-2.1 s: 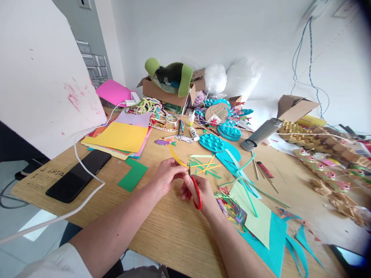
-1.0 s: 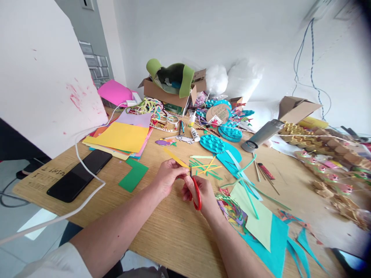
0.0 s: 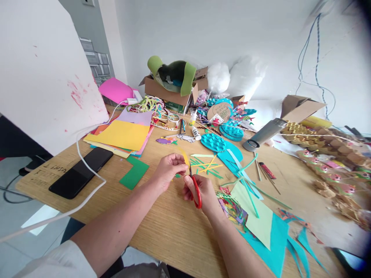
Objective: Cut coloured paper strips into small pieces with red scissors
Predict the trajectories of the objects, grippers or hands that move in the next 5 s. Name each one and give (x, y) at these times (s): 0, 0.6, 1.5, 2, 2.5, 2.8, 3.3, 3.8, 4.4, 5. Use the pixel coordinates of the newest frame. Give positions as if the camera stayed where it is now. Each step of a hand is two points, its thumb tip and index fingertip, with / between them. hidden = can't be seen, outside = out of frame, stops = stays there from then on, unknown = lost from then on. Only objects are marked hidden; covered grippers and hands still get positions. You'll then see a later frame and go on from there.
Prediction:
yellow paper strip: (185, 158) (185, 158) (188, 156) (188, 158) (191, 159) (192, 160) (192, 163) (195, 163) (197, 165) (203, 170)

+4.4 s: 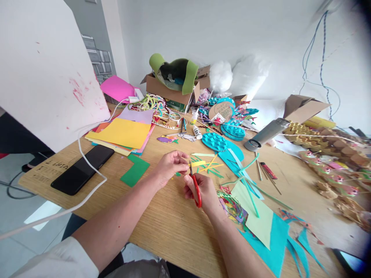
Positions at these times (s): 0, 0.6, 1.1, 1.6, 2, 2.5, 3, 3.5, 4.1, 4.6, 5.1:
yellow paper strip: (198, 164) (204, 169) (206, 173) (204, 171) hidden hidden hidden hidden hidden hidden (193, 170)

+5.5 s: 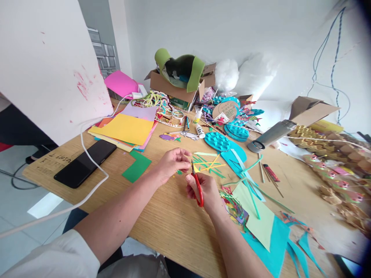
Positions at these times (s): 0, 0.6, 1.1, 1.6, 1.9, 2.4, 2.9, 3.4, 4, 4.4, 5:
red scissors: (198, 184) (197, 184) (198, 185) (203, 185) (203, 181) (195, 177) (192, 174) (207, 172) (195, 185) (193, 186) (195, 183)
yellow paper strip: (196, 168) (196, 168) (197, 169) (195, 173) (194, 176) (196, 177) (197, 177) (197, 163) (185, 146) (184, 146) (178, 148)
left hand: (192, 166)/(191, 156) (191, 165)/(190, 156) (192, 165)/(191, 157) (191, 163)/(189, 156) (190, 163)/(188, 157) (188, 166)/(188, 159) (192, 167)/(187, 170) (191, 167)/(190, 162) (187, 156)/(185, 151) (187, 156)/(184, 150) (192, 160)/(186, 153)
right hand: (182, 176)/(190, 187) (182, 177)/(190, 188) (183, 177)/(189, 188) (190, 174)/(196, 185) (198, 172)/(201, 170) (193, 174)/(194, 173) (195, 177)/(191, 175) (200, 173)/(203, 168) (184, 176)/(190, 186) (181, 178)/(188, 188) (185, 174)/(189, 186)

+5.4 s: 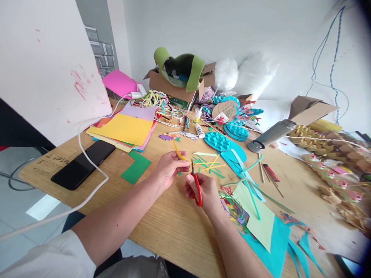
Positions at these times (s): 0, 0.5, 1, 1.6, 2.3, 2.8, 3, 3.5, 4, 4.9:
yellow paper strip: (179, 152) (183, 155) (182, 154) (181, 154) (181, 154) (182, 154) (182, 154) (184, 156) (185, 156) (188, 157)
left hand: (191, 164)/(188, 154) (192, 162)/(188, 163) (193, 165)/(190, 165) stops

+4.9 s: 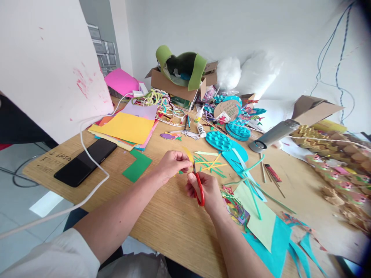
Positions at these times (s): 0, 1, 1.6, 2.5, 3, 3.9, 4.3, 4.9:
yellow paper strip: (190, 156) (191, 155) (192, 155) (193, 156) (195, 157) (196, 157) (197, 159) (198, 161)

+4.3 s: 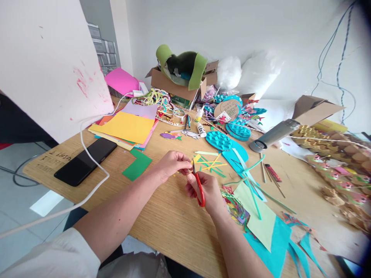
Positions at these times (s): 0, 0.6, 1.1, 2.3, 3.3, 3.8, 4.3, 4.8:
yellow paper strip: (197, 158) (198, 161) (201, 161) (209, 168) (211, 173) (213, 175) hidden hidden

